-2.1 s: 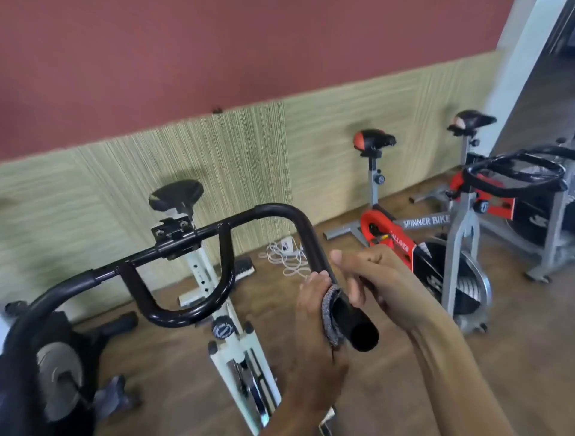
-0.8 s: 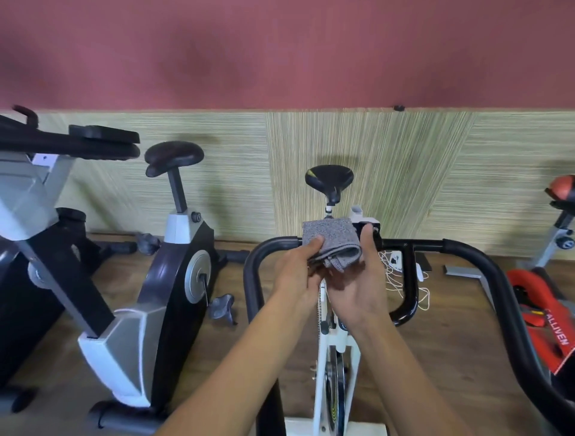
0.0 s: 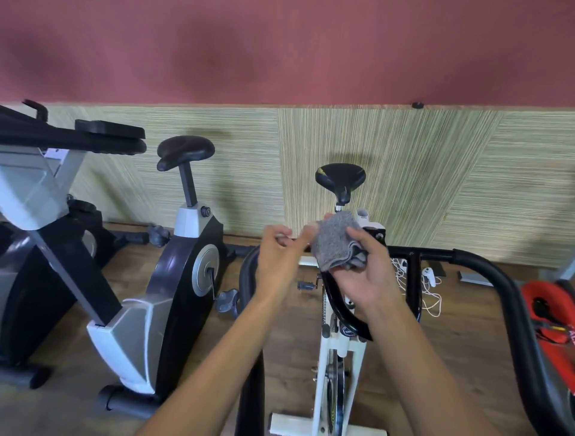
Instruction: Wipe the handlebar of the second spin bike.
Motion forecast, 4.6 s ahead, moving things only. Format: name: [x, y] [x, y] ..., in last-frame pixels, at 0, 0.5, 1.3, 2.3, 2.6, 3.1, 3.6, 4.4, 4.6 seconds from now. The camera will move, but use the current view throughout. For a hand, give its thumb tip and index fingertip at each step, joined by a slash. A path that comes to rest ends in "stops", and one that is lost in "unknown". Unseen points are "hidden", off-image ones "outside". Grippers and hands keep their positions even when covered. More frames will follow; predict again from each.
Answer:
gray folded cleaning cloth: [338, 242] hidden hidden hidden [322, 321] [372, 328] [398, 303] [401, 261] [405, 264]
left hand: [306, 225]/[290, 231] [273, 231]/[267, 244] [271, 232]/[270, 247] [286, 221]/[281, 236] [309, 223]/[294, 247] stops
right hand: [341, 226]/[336, 216] [300, 246]/[302, 225] [310, 295]/[315, 262] [317, 290]/[326, 273] [322, 327]/[333, 307] [368, 326]/[381, 302] [389, 292]/[411, 268] [398, 255]/[420, 236] [399, 264]/[421, 246]

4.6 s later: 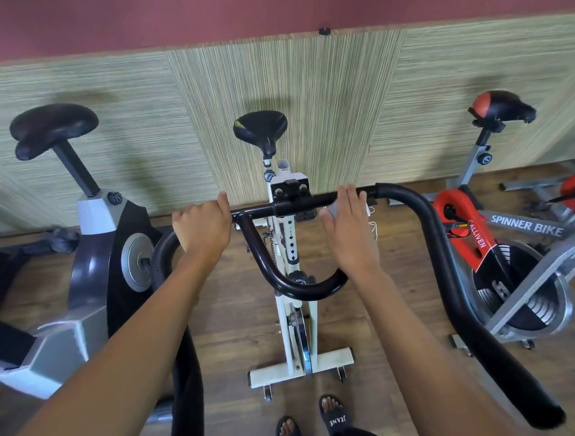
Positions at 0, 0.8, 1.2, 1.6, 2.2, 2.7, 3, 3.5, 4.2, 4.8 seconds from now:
gray folded cleaning cloth: [332, 210] [329, 236] [330, 231] [311, 248] [277, 277] [256, 215] [270, 242] [355, 220] [560, 195] [566, 151]
left hand: [220, 192]/[215, 226] [218, 193]/[215, 228] [219, 194]/[214, 228] [220, 194]/[214, 228] [220, 193]/[212, 230] [219, 193]/[215, 228] [219, 193]/[215, 227] [315, 166]/[321, 182] [563, 197]/[557, 195] [560, 145]/[547, 132]
right hand: [326, 213]/[345, 188] [320, 238]/[328, 221] [317, 233]/[322, 231] [302, 250]/[331, 269] [275, 292]/[280, 283] [246, 213]/[246, 231] [261, 235]/[267, 249] [348, 202]/[346, 204] outside/[558, 175] outside/[541, 128]

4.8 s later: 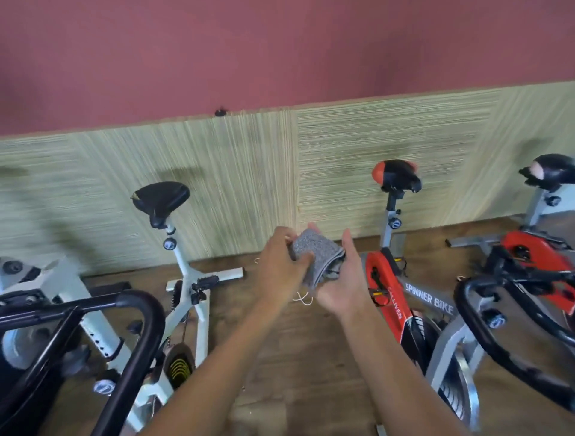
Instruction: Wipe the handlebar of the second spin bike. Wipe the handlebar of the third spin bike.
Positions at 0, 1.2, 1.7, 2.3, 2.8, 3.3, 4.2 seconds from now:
gray folded cleaning cloth: [319, 256] [117, 176] [41, 249] outside outside outside hidden
left hand: [306, 252]/[296, 238] [90, 163]/[104, 173] outside outside outside outside [89, 361]/[74, 424]
right hand: [340, 228]/[305, 229] [89, 166]/[83, 177] [20, 245]/outside [18, 415]/[10, 423] outside outside outside

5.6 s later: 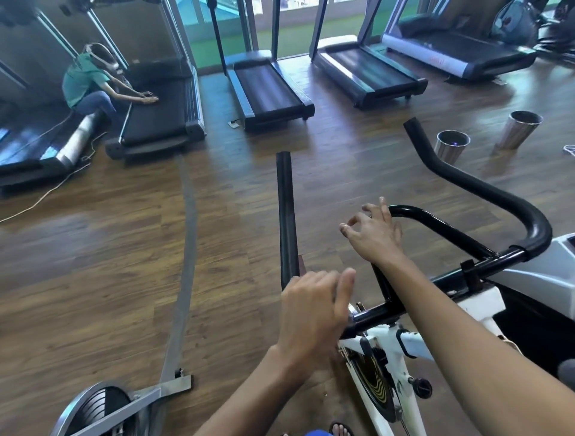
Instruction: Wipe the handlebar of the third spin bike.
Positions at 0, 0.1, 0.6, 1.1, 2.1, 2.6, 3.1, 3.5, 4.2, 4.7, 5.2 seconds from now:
gray folded cleaning cloth: hidden [323, 252] [312, 207] [310, 201] [285, 207] [283, 222] [284, 234] [286, 240] [296, 273] [339, 315] [343, 309]
left hand: [344, 258]/[345, 289] [311, 213]/[338, 249] [314, 195]/[322, 188] [315, 192]/[316, 182] [280, 163]/[282, 158] [281, 161]/[280, 158] [282, 161]/[280, 158] [281, 160]/[279, 157] [287, 174]/[278, 160] [284, 173]/[280, 158] [285, 172]/[284, 158]
right hand: [343, 221]/[348, 223] [345, 206]/[347, 211] [302, 198]/[307, 183] [315, 189]/[296, 170] [289, 181]/[282, 195] [289, 199]/[285, 222] [283, 214]/[284, 229] [283, 212]/[284, 234] [277, 271]/[296, 279] [330, 316]/[333, 303] [336, 305]/[341, 310]

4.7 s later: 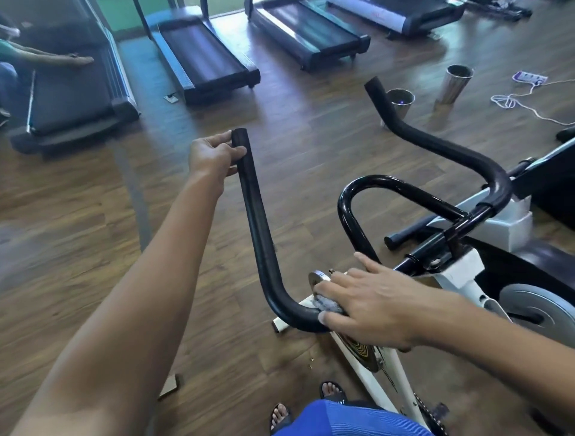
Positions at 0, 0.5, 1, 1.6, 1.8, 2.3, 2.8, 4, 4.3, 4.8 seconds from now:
gray folded cleaning cloth: [328, 305] [332, 299] [295, 234] [213, 201] [209, 170] [232, 142] hidden [238, 218] [246, 259] [260, 312]
left hand: [243, 154]/[234, 136] [244, 153]/[239, 135] [258, 189]/[264, 195] [203, 186]/[216, 182] [203, 162]/[216, 160] [221, 115]/[246, 134] [220, 121]/[248, 146] [244, 191]/[261, 231] [252, 226]/[274, 258] [258, 279]/[291, 292]
right hand: [320, 309]/[319, 292] [326, 297]/[330, 299] [283, 209]/[283, 216] [229, 177]/[242, 164] [247, 135]/[242, 125] [247, 139]/[240, 131] [247, 138]/[241, 131] [242, 141]/[240, 131] [245, 144]/[246, 130] [270, 265]/[273, 269]

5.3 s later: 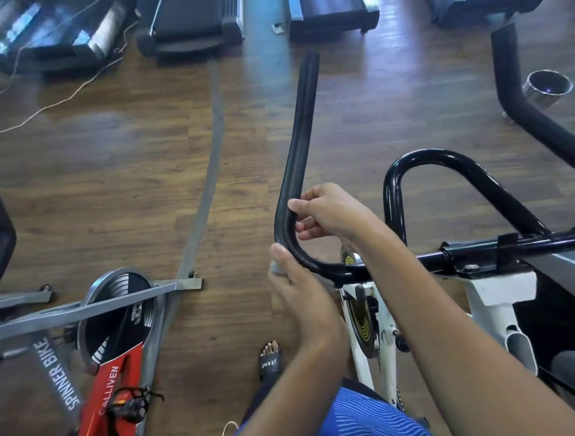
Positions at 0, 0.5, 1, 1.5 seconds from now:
gray folded cleaning cloth: [277, 268] [311, 279] [312, 288] [296, 217]
left hand: [275, 242]/[294, 247] [276, 249]/[291, 250] [277, 245]/[315, 244] [294, 183]/[313, 207]
right hand: [291, 204]/[291, 212] [289, 204]/[292, 218] [308, 209]/[311, 218] [286, 231]/[300, 217]

